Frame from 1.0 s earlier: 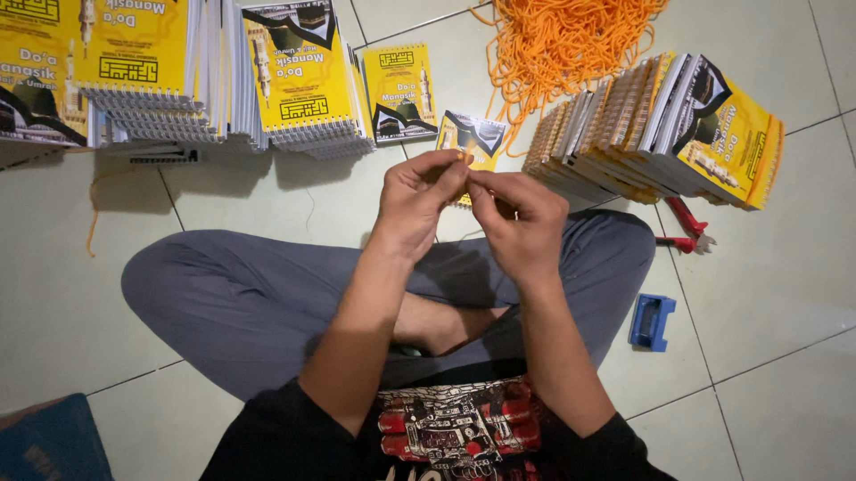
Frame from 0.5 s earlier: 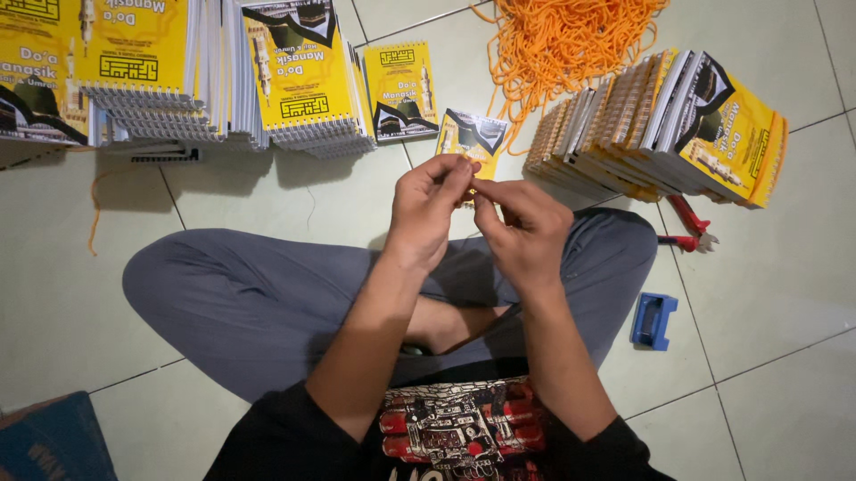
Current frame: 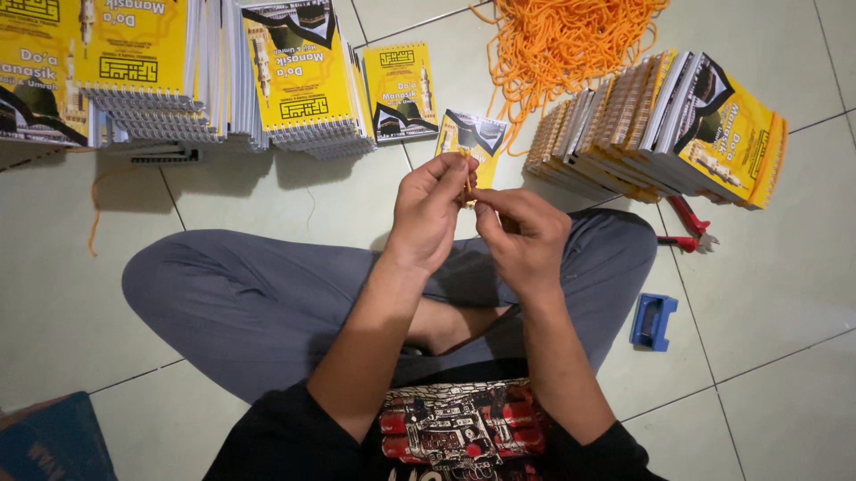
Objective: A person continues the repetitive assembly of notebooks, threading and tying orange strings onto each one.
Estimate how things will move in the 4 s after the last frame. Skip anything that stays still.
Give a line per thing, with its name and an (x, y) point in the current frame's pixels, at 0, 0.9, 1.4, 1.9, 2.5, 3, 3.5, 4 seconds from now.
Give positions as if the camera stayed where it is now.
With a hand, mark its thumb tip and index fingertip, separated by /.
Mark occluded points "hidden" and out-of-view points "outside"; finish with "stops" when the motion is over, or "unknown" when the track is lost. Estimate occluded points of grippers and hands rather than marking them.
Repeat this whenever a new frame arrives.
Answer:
orange string: (468, 183) (492, 201) (487, 204) (457, 217) (472, 225) (466, 222) (459, 212) (465, 214)
left hand: (466, 169)/(476, 173) (479, 215)/(484, 215) (485, 202)/(496, 191) (473, 234)/(471, 231) (475, 231)/(482, 227) (461, 221)/(463, 230) (457, 220)/(460, 219) (464, 226)/(468, 221)
right hand: (479, 206)/(475, 194) (504, 201)/(508, 200) (490, 197)/(491, 196) (470, 221)/(471, 220) (480, 218)/(479, 217) (473, 236)/(474, 230) (461, 230)/(462, 222) (469, 228)/(471, 228)

